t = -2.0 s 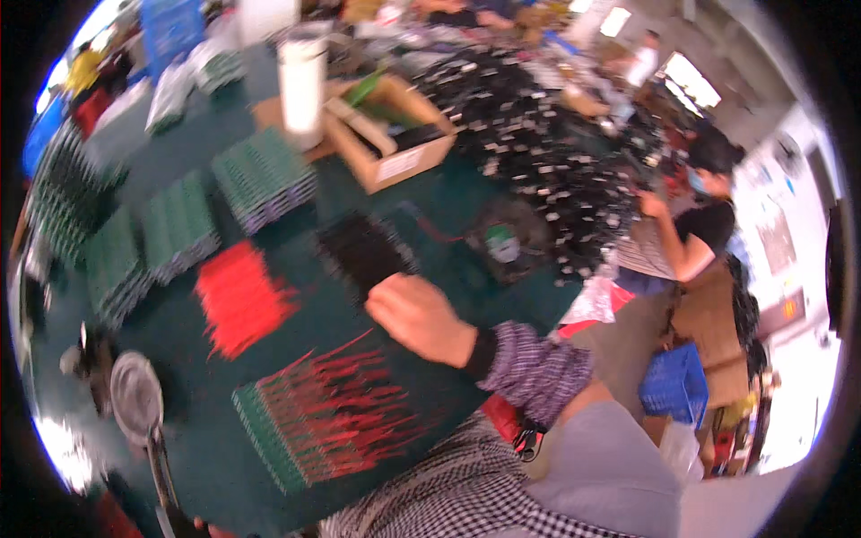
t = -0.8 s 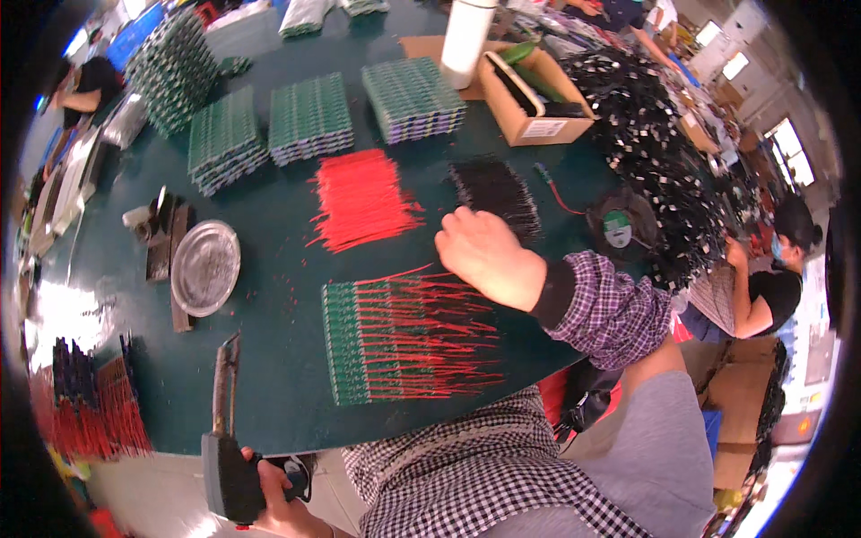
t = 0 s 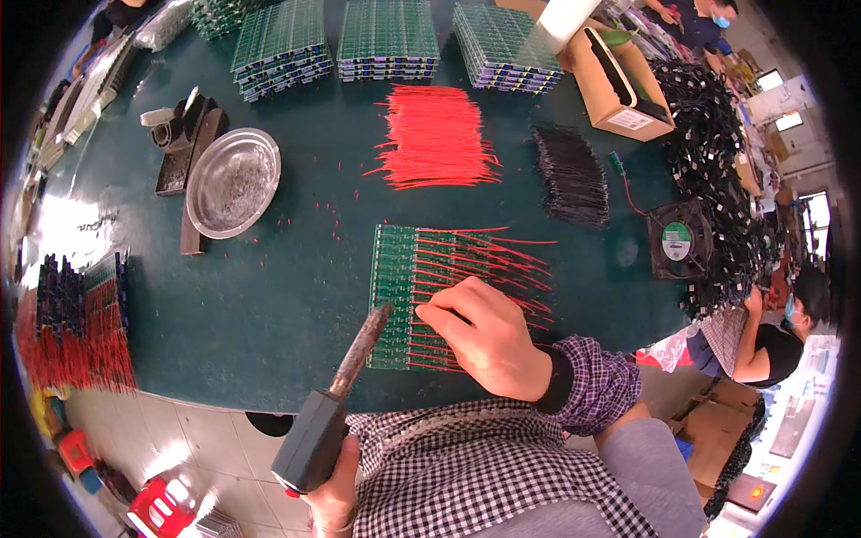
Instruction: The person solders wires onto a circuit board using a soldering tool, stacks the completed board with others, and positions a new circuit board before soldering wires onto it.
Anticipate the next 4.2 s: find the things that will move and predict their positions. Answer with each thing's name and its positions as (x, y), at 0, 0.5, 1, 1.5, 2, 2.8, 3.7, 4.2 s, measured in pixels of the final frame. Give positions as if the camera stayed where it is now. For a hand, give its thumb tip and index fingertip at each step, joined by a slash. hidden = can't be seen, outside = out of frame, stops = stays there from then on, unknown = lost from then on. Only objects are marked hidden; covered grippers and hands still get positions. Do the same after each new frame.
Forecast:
dark grey soldering gun: (321, 414) (340, 412) (345, 411) (336, 419) (338, 422) (336, 426) (295, 418) (346, 422)
left hand: (350, 440)/(323, 419) (358, 436)/(340, 423) (360, 439)/(346, 425) (357, 441)/(338, 427) (360, 444)/(340, 434) (357, 449)/(340, 437) (323, 442)/(295, 418) (362, 448)/(343, 437)
right hand: (446, 333)/(422, 308) (449, 337)/(422, 311) (446, 332)/(423, 310) (445, 332)/(422, 308) (445, 340)/(423, 317) (443, 339)/(422, 317) (443, 349)/(426, 330) (440, 351)/(427, 332)

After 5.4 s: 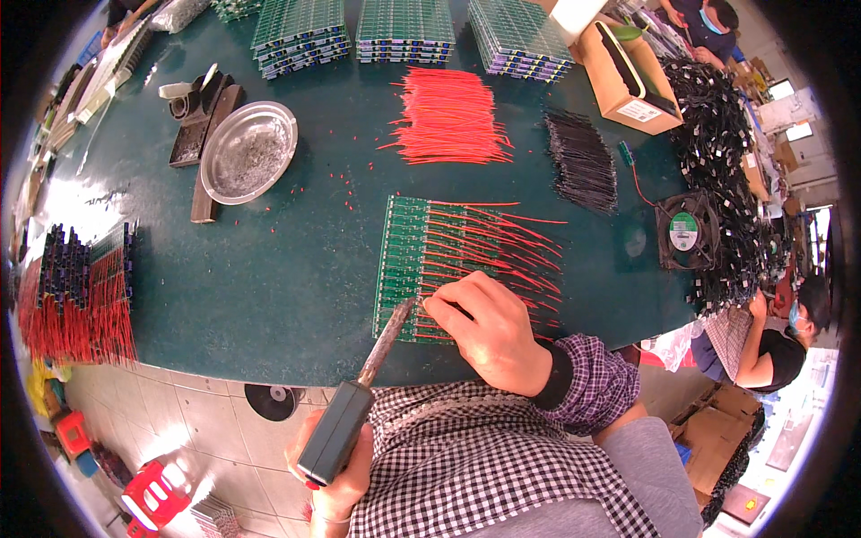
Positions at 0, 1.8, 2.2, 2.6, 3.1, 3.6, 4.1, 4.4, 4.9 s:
dark grey soldering gun: (347, 403) (347, 409) (352, 409) (301, 401) (178, 285) (200, 349) (227, 366) (239, 380) (324, 407)
left hand: (362, 428)/(346, 417) (362, 432)/(344, 421) (365, 432)/(347, 421) (326, 417)/(296, 401) (209, 307)/(190, 298) (236, 365)/(217, 350) (262, 383)/(244, 370) (278, 397)/(256, 380) (348, 435)/(322, 408)
right hand: (449, 324)/(430, 302) (443, 326)/(430, 309) (442, 326)/(429, 310) (440, 326)/(427, 309) (527, 259)/(526, 248) (570, 197)/(574, 193) (581, 196)/(585, 196) (571, 216)/(573, 209) (441, 333)/(429, 320)

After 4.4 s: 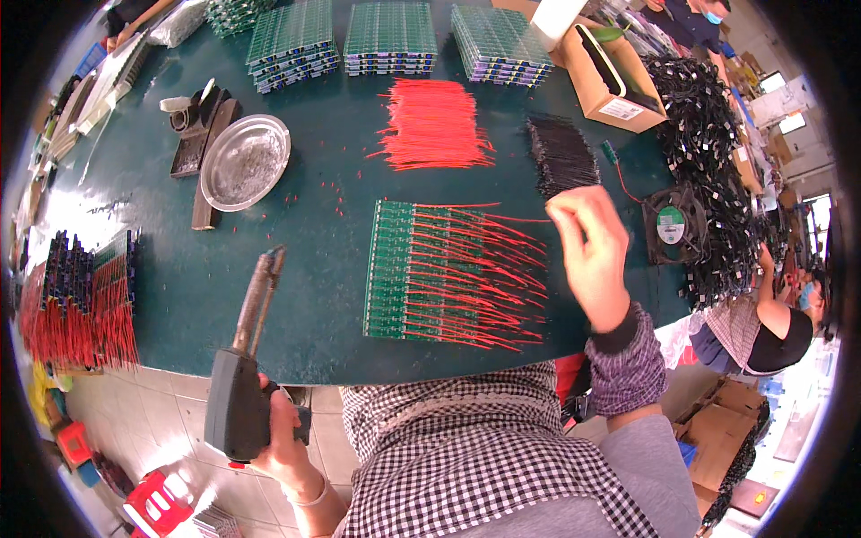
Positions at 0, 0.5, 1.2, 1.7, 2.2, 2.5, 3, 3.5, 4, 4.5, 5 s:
dark grey soldering gun: (237, 377) (320, 406) (341, 410) (339, 415) (334, 416) (329, 413) (340, 420) (347, 416) (320, 419) (181, 234) (213, 334)
left hand: (274, 394)/(254, 377) (344, 434)/(318, 407) (354, 435)/(339, 424) (355, 436)/(340, 425) (352, 438)/(335, 427) (349, 435)/(327, 423) (355, 444)/(337, 432) (359, 440)/(341, 431) (337, 439)/(320, 426) (215, 259)/(204, 250) (245, 351)/(222, 333)
right hand: (556, 213)/(557, 206) (432, 331)/(419, 317) (436, 335)/(425, 321) (438, 339)/(427, 320) (442, 337)/(430, 320) (515, 326)/(512, 315) (426, 335)/(419, 325) (423, 329)/(417, 324) (423, 330)/(417, 325) (427, 334)/(425, 328) (569, 200)/(570, 196)

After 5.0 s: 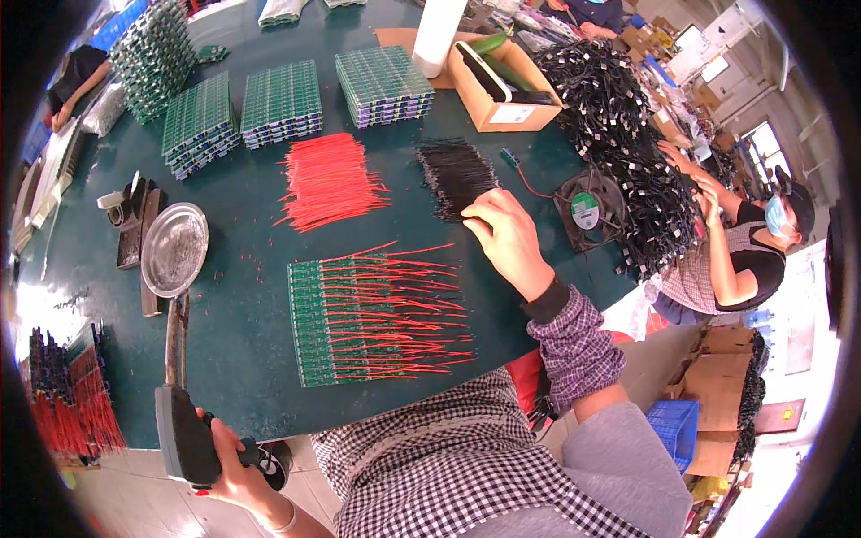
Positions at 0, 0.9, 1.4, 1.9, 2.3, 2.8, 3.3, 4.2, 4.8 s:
dark grey soldering gun: (179, 410) (242, 464) (309, 470) (318, 472) (318, 474) (277, 465) (136, 359) (314, 472) (307, 478)
left hand: (209, 421)/(187, 409) (275, 471)/(254, 457) (338, 495)/(309, 472) (336, 490)/(320, 484) (337, 491)/(321, 484) (302, 479)/(276, 467) (168, 374)/(156, 371) (339, 490)/(301, 469) (331, 493)/(314, 488)
right hand: (470, 218)/(469, 214) (396, 337)/(389, 331) (355, 378)/(352, 377) stops

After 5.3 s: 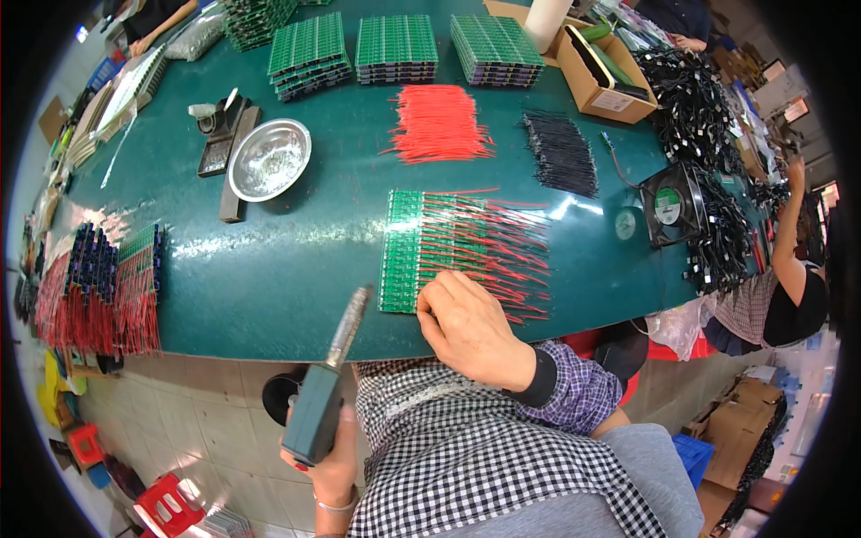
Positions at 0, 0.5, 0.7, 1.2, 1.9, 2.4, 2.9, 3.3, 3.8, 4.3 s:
dark grey soldering gun: (319, 389) (217, 229) (202, 260) (221, 409) (232, 484) (220, 475) (202, 434) (215, 388) (225, 389) (236, 395)
green circuit board with red and black wires: (435, 252) (435, 258) (447, 252) (441, 273) (142, 259) (133, 273) stops
bare green circuit board: (307, 43) (307, 43) (307, 43) (307, 43) (307, 43) (307, 43) (307, 43) (307, 43) (309, 42) (296, 12)
left hand: (345, 409)/(313, 397) (237, 249)/(233, 262) (234, 269)/(224, 269) (246, 407)/(235, 407) (242, 469)/(247, 472) (234, 461)/(241, 463) (229, 425)/(220, 423) (244, 389)/(232, 383) (256, 389)/(246, 384) (267, 388)/(254, 383)
right hand: (427, 311)/(431, 307) (456, 290)/(453, 269) (458, 216)/(456, 181) (434, 235)/(438, 213) (161, 230)/(159, 227) (149, 265)/(186, 233) (252, 106)/(258, 71) (259, 83)/(303, 33) (274, 80)/(304, 40) (284, 37)/(311, 12)

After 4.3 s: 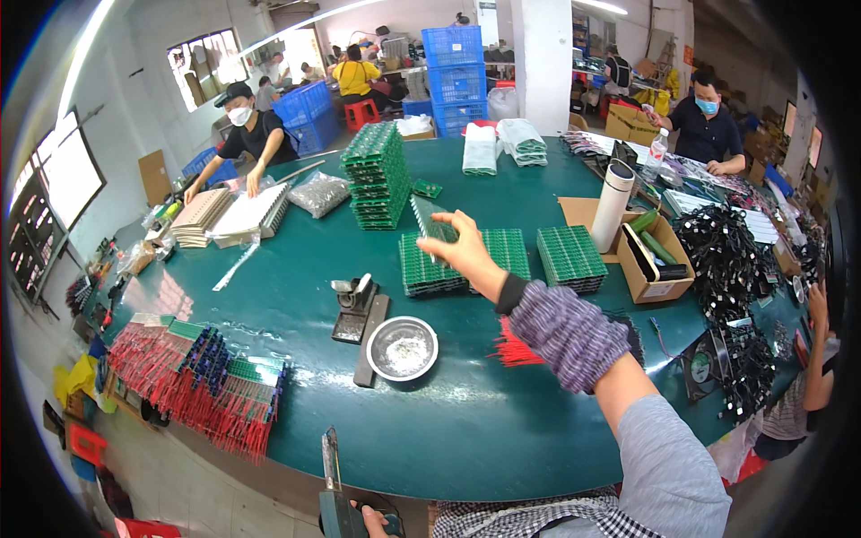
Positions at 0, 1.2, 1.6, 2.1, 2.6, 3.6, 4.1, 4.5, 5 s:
dark grey soldering gun: (336, 504) (396, 397) (389, 441) (386, 450) (384, 455) (386, 451) (385, 457) (387, 461) (392, 470)
bare green circuit board: (430, 229) (508, 429) (498, 435) (482, 446) (472, 445) stops
small bunch of red wires: hidden hidden hidden hidden hidden hidden hidden (521, 326) (518, 372)
left hand: (367, 506)/(354, 500) (404, 471)/(385, 462) (414, 468)/(413, 478) (411, 466)/(397, 457) (406, 472)/(390, 459) (413, 469)/(387, 451) (412, 473)/(385, 455) (415, 477)/(389, 459) (420, 487)/(393, 465)
right hand: (418, 245)/(434, 218) (502, 450)/(511, 420) (495, 465)/(507, 433) (498, 486)/(504, 449) (486, 483)/(496, 446) (520, 332)/(520, 328) (527, 329)/(524, 325) (534, 335)/(529, 331) (535, 388)/(532, 380)

